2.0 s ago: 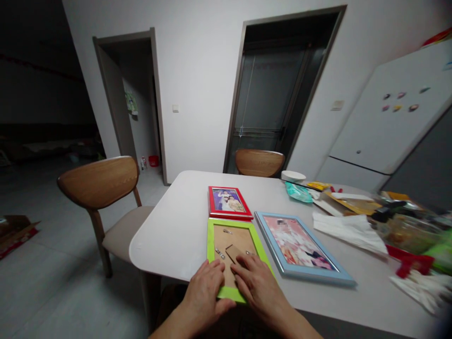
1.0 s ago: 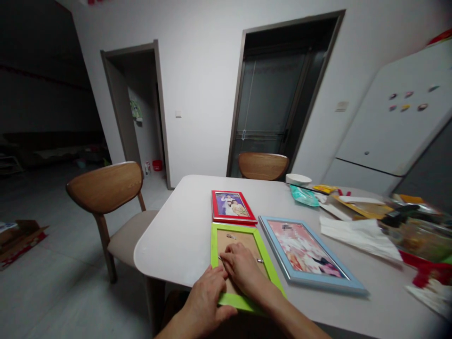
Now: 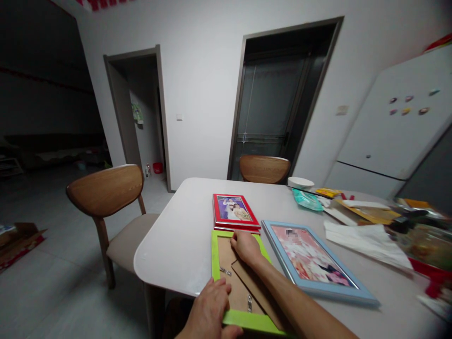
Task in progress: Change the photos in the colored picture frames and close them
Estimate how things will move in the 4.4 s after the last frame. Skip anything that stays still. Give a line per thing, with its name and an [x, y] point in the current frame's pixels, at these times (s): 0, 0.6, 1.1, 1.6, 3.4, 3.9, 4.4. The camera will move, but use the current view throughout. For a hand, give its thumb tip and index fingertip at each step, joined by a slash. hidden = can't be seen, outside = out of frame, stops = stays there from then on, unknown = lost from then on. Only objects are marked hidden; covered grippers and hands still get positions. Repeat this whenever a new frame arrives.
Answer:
green picture frame: [244, 278] [250, 280] [263, 267] [332, 250] hidden hidden [300, 253]
larger red picture frame: [234, 210] [234, 210] [234, 210] [234, 210] hidden hidden [232, 272]
left hand: outside/[234, 300] outside/[235, 297] [259, 314]/[264, 298] [305, 261]/[279, 232] unknown
right hand: [234, 239]/[234, 242] [240, 240]/[240, 243] [290, 246]/[284, 246] [328, 248]/[324, 239] unknown

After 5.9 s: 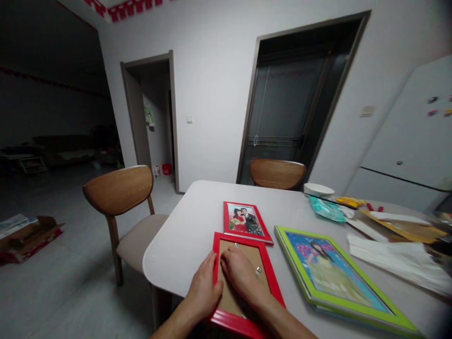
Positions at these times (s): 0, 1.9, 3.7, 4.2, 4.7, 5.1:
larger red picture frame: [246, 284] [244, 268] hidden hidden [249, 275] [259, 288]
larger brown backing board: [244, 284] hidden [176, 266] stops
purple wedding photo: hidden hidden hidden [211, 266] [214, 277] [219, 273]
left hand: [218, 281]/[216, 253] [225, 281]/[224, 260] unknown

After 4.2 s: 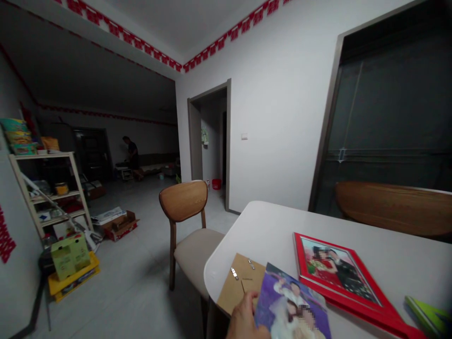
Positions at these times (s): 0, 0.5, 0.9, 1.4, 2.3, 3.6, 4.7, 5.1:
larger brown backing board: [242, 285] [242, 285] [242, 285] [242, 285] [242, 285] [297, 306] outside outside
purple wedding photo: [293, 309] [301, 326] [306, 324] [313, 287] outside outside hidden hidden
left hand: [261, 330]/[262, 293] outside/[271, 305] outside [280, 284]/[282, 274] outside [271, 334]/[268, 303] outside outside

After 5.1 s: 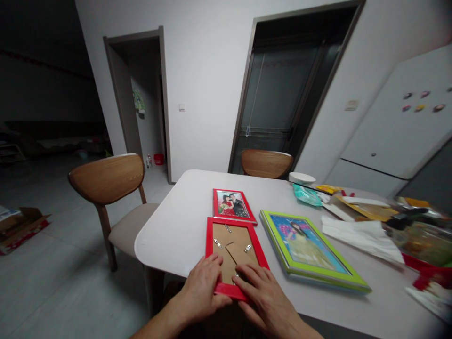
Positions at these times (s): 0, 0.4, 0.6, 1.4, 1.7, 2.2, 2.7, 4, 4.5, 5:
larger red picture frame: [235, 256] [236, 256] [234, 255] [234, 257] [235, 256] [236, 258] [235, 262] [321, 239] [307, 241] [308, 244]
smaller red picture frame: [232, 204] [232, 204] [232, 204] [232, 204] [232, 204] [232, 204] [232, 204] [232, 204] [235, 203] [226, 229]
purple wedding photo: hidden hidden hidden hidden hidden hidden hidden [318, 237] [305, 240] [308, 243]
photo of couple with red dress: [232, 204] [232, 204] [232, 204] [232, 204] [232, 204] [232, 204] [232, 204] [232, 204] [236, 202] [226, 228]
left hand: [230, 308]/[225, 280] [227, 306]/[223, 281] [226, 303]/[223, 276] [225, 304]/[223, 278] [225, 303]/[224, 273] [225, 303]/[222, 265] [224, 309]/[222, 270] [292, 256]/[286, 246] [256, 235]/[250, 219] [230, 270]/[225, 245]
right hand: [244, 303]/[232, 281] [246, 303]/[234, 287] [246, 277]/[236, 262] [236, 251]/[230, 245] [220, 245]/[215, 247] [228, 230]/[227, 230] [230, 223]/[232, 229] [337, 234]/[331, 235] [316, 230]/[311, 223] [252, 255]/[250, 239]

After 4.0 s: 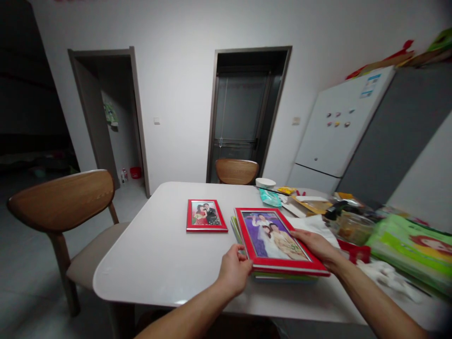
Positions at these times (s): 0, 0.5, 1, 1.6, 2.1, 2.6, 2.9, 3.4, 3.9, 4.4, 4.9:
larger red picture frame: [275, 239] [266, 243] stops
smaller red picture frame: [206, 215] [205, 214] [196, 243] [192, 230] [194, 256] [198, 260] [198, 261] [200, 265] [199, 264] [199, 269] [199, 269]
purple wedding photo: [274, 237] [265, 242] stops
smaller brown backing board: hidden hidden hidden hidden [179, 254] [182, 258] [183, 253] [186, 263] [182, 261] [178, 267] [186, 267]
photo of couple with red dress: [206, 214] [205, 213] [196, 241] hidden hidden hidden hidden hidden hidden hidden hidden
left hand: [253, 259]/[249, 250] [225, 243]/[219, 228] [199, 286]/[195, 259] [191, 261]/[187, 236] [173, 285]/[168, 260] [178, 300]/[176, 268] [186, 302]/[184, 287] [184, 305]/[181, 288] stops
right hand: [287, 232]/[283, 234] [271, 231]/[268, 225] [220, 266]/[218, 249] [215, 253]/[215, 239] [203, 281]/[200, 267] [203, 281]/[197, 275] [191, 278]/[187, 281] [216, 254]/[213, 259] [185, 253]/[186, 258] [195, 237]/[196, 239] [197, 247]/[198, 239]

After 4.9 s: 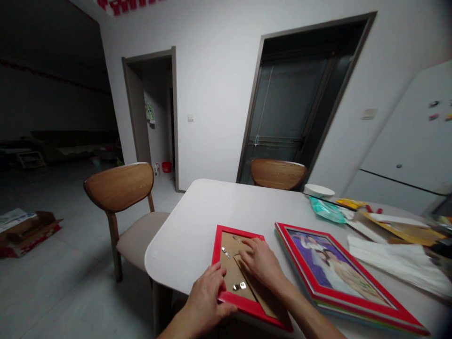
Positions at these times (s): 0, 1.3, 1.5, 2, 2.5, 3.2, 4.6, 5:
smaller red picture frame: [246, 273] [246, 270] [253, 267] [251, 268] [250, 274] stops
smaller brown backing board: [244, 272] [196, 256] [187, 255] [187, 255] [187, 255] [187, 255] [187, 255] [190, 252]
photo of couple with red dress: hidden [244, 266] [250, 262] [220, 246] [217, 261] [220, 231] [245, 267] [249, 269]
left hand: [233, 311]/[229, 290] [188, 259]/[187, 241] [244, 296]/[242, 264] [215, 253]/[214, 227] [193, 272]/[193, 253] [218, 251]/[219, 236] [233, 316]/[233, 278] [172, 288]/[176, 262]
right hand: [242, 250]/[242, 241] [271, 266]/[270, 249] [272, 258]/[273, 240] [275, 260]/[272, 240] [270, 272]/[265, 255] [238, 240]/[232, 233] [253, 261]/[253, 250] [186, 281]/[192, 262]

